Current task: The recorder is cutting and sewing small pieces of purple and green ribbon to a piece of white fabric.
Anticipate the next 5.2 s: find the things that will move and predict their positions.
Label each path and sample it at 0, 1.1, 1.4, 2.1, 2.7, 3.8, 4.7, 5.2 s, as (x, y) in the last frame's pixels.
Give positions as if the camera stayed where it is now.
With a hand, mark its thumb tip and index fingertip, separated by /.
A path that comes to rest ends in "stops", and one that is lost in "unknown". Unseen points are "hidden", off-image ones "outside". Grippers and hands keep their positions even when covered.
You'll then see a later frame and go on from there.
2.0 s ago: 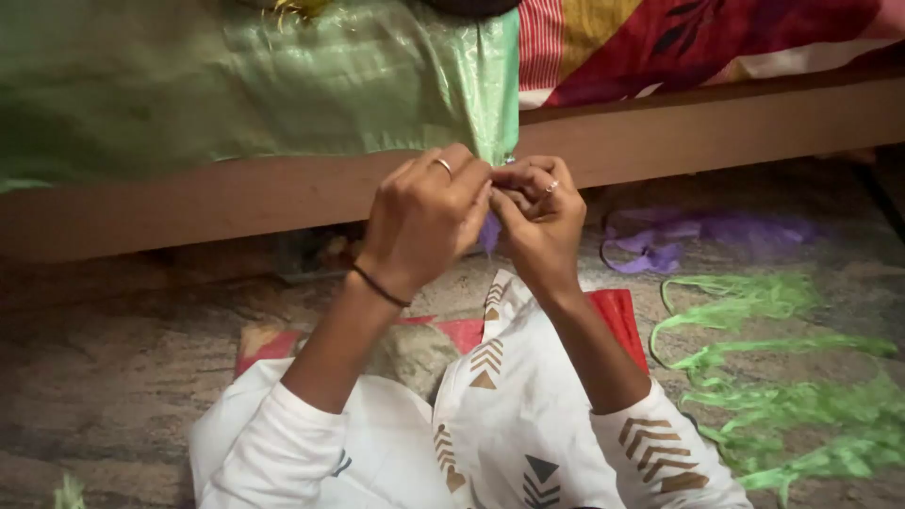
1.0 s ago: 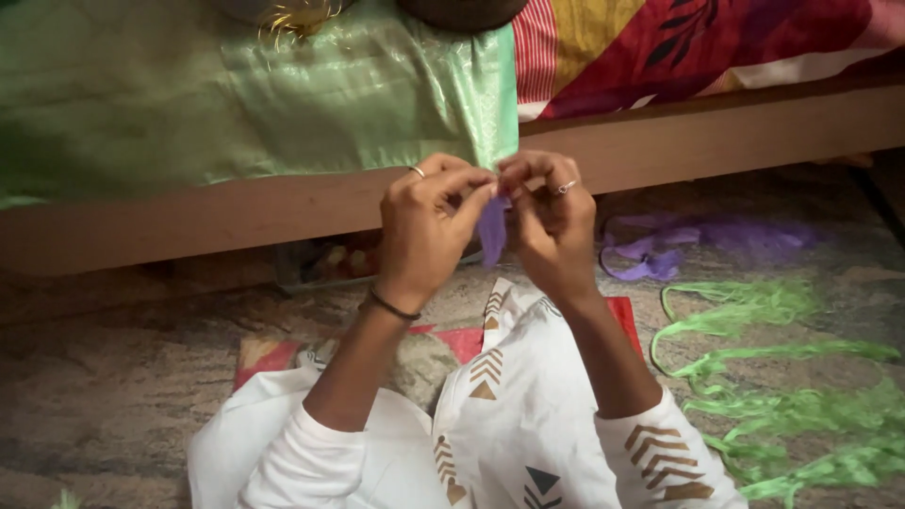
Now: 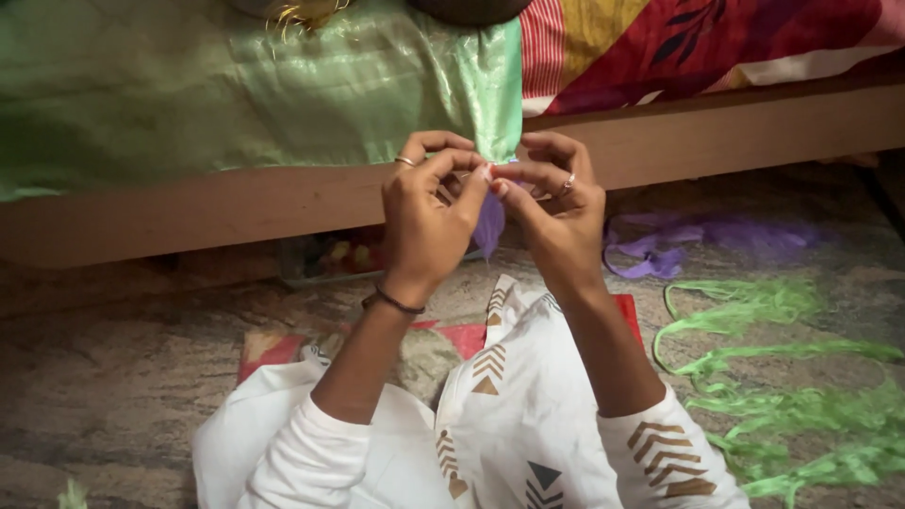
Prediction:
black-handled scissors: hidden outside outside outside (584, 309) (562, 299) (650, 255) (663, 234)
purple thread bundle: (489, 222) (494, 212) (488, 217) (505, 186) (471, 204) (472, 227) (492, 214) (480, 231)
pair of small purple tassels: hidden hidden hidden (547, 155) (507, 176) (504, 181) (537, 178) (532, 177)
left hand: (482, 168)/(480, 168) (502, 139)/(505, 170) (467, 131)/(474, 159) (521, 171)/(477, 156) (448, 180)/(463, 201) (454, 190)/(467, 205) (502, 162)/(513, 178) (491, 188)/(504, 193)
right hand: (497, 188)/(499, 173) (519, 154)/(524, 151) (521, 148)/(520, 152) outside (605, 376)/(614, 377) (581, 337)/(598, 360) (684, 333)/(707, 323) (683, 306)/(714, 269)

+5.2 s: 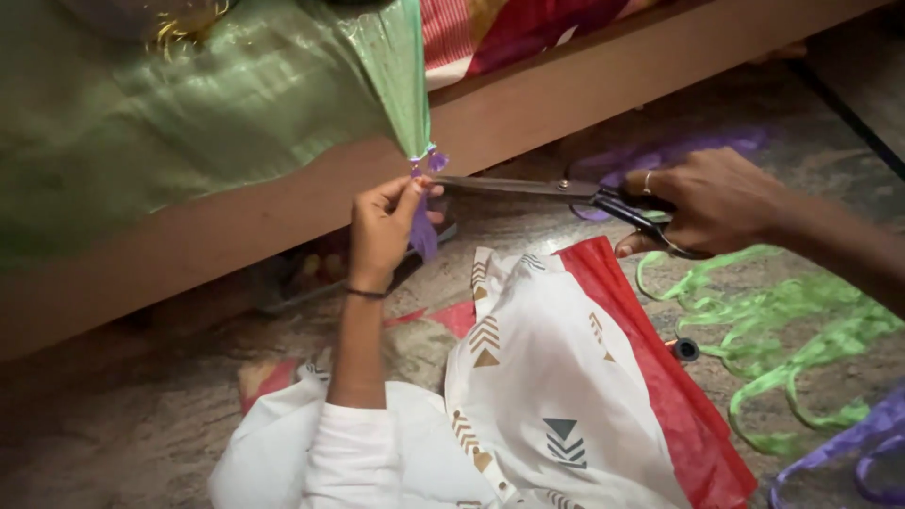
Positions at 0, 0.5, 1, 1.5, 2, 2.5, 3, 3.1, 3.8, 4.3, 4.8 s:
black-handled scissors: (580, 191) (536, 178) (525, 176) (587, 253) (547, 482) stops
purple thread bundle: (423, 226) (434, 226) (438, 223) (433, 238) (436, 267) (483, 370) stops
left hand: (417, 182)/(433, 184) (423, 191)/(441, 191) (425, 185)/(438, 197) (416, 204)/(429, 202) (411, 238)/(430, 239) (366, 244)/(365, 242) (393, 231)/(393, 225) (406, 185)/(413, 168) (427, 162)/(440, 156) (432, 153)/(442, 155) (427, 155)/(430, 160)
right hand: (623, 255)/(648, 213) (594, 235)/(595, 172) (588, 233)/(589, 174) (598, 297)/(618, 262) (493, 360)/(482, 295) (554, 453)/(550, 434) (524, 243)/(519, 229) (492, 163)/(483, 150) (457, 143)/(452, 146) (481, 139)/(469, 143) (466, 137)/(460, 137)

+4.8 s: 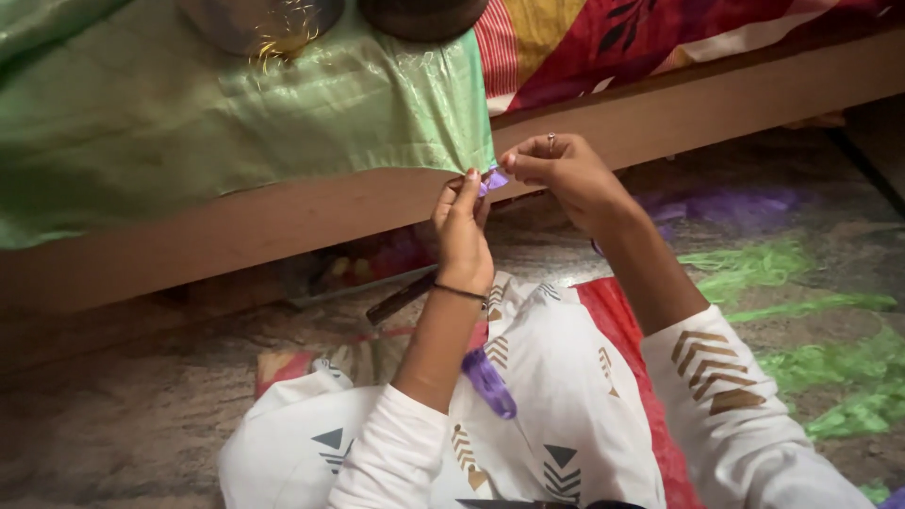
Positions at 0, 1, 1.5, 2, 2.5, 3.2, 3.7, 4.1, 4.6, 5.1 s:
black-handled scissors: (566, 505) (566, 505) (566, 505) (566, 505) (626, 498) (697, 220) (669, 194) (640, 176) (641, 174) (662, 192)
pair of small purple tassels: (491, 182) (505, 177) (512, 176) (528, 190) (495, 183) (512, 184) (496, 179) (488, 181) (492, 181) (497, 183)
left hand: (471, 174)/(473, 178) (424, 168)/(480, 159) (463, 152)/(494, 151) (521, 177)/(529, 170) (500, 209)/(491, 196) (509, 175)/(513, 172) (502, 183)/(505, 180) (491, 183)/(495, 180) stops
right hand: (511, 161)/(504, 161) (565, 230)/(562, 224) (556, 325)/(552, 318) outside/(629, 507) outside/(661, 507) (731, 270)/(732, 244) (719, 229)/(708, 191) (757, 183)/(711, 151) (704, 203)/(697, 155) (703, 234)/(712, 207)

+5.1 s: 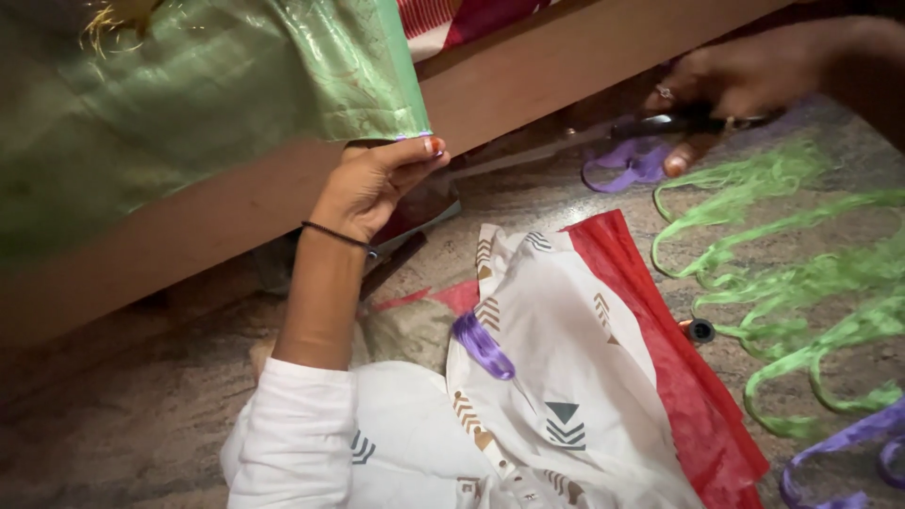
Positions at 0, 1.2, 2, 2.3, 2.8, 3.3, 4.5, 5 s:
black-handled scissors: (601, 131) (593, 123) (588, 123) (587, 119) hidden hidden hidden (543, 466)
pair of small purple tassels: (431, 147) (433, 151) (433, 146) (433, 146) (430, 147) (410, 162) hidden hidden
left hand: (425, 143)/(427, 140) (427, 144)/(431, 141) (432, 147)/(435, 135) (434, 146)/(439, 130) (426, 149)/(435, 120) (422, 154)/(436, 159) (437, 167)/(422, 157) (426, 174)/(422, 144)
right hand: (669, 169)/(680, 136) (659, 166)/(659, 139) (718, 109)/(673, 95) (657, 154)/(658, 101) (663, 245)/(686, 217) (628, 453)/(623, 439) (451, 165)/(436, 165) (444, 159)/(436, 167)

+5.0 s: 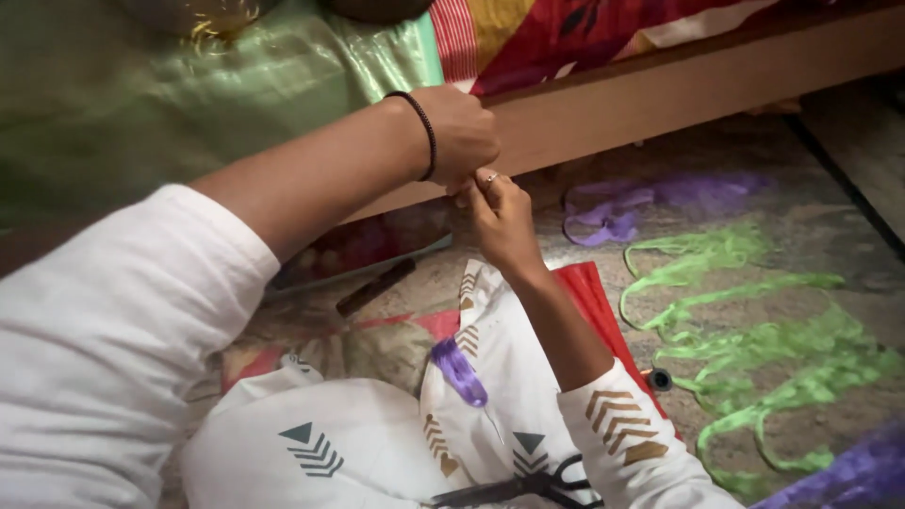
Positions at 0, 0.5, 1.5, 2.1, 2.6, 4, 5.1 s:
black-handled scissors: (526, 485) (526, 485) (604, 325) (561, 221) (562, 209) (557, 209) (561, 197)
pair of small purple tassels: hidden hidden (473, 136) (450, 116) (447, 121) (440, 132) (430, 139)
left hand: (450, 194)/(450, 167) (457, 213)/(450, 178) (467, 127)/(480, 128) (444, 103)/(457, 104) (438, 104)/(453, 109) (429, 120)/(441, 124) (420, 130)/(432, 131)
right hand: (467, 182)/(458, 189) (472, 194)/(464, 207) (578, 357)/(580, 345) (546, 296)/(587, 282) (549, 283)/(585, 273) (549, 281)/(584, 268) (563, 267)/(598, 250)

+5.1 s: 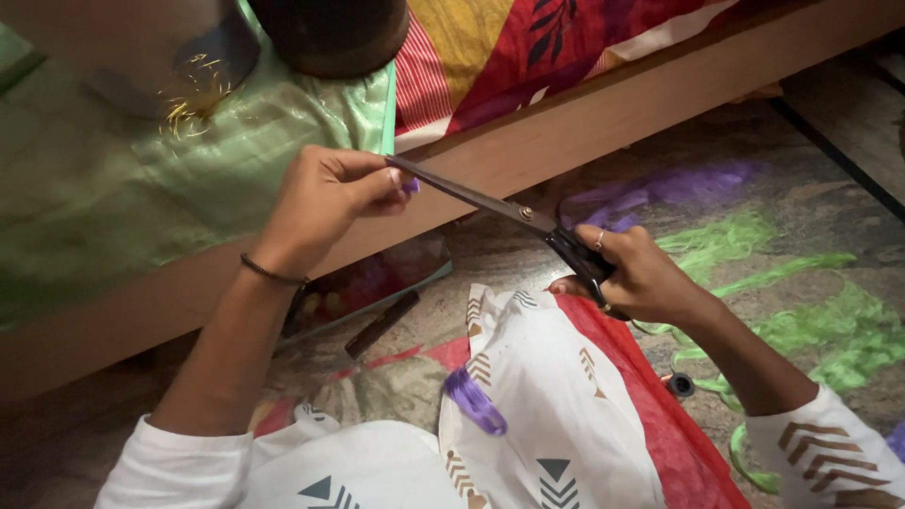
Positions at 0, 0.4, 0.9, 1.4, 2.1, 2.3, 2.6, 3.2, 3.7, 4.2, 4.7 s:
black-handled scissors: (540, 223) (548, 220) (541, 217) (548, 215) (541, 207) (560, 202) (546, 211) (569, 233) (586, 501) (568, 486) (568, 486)
pair of small purple tassels: (407, 181) (403, 177) (405, 176) (403, 179) (406, 178) (404, 176) (406, 178) (420, 201) (437, 200) (425, 216) (431, 206)
left hand: (396, 174)/(409, 173) (392, 175)/(405, 175) (395, 175)/(407, 173) (391, 174)/(404, 175) (395, 171)/(406, 173) (393, 172)/(404, 174) (396, 173)/(409, 171) (420, 249)/(431, 209) (406, 193)/(412, 183) (402, 203)/(401, 186) (371, 191)/(419, 176)
right hand: (554, 288)/(587, 267) (565, 280)/(591, 271) (559, 290)/(586, 260) (569, 278)/(595, 262) (566, 274)/(600, 252) (576, 272)/(590, 245) (568, 288)/(590, 249) (584, 300)/(594, 287) outside/(610, 499) (433, 190)/(433, 197) (468, 174)/(463, 178)

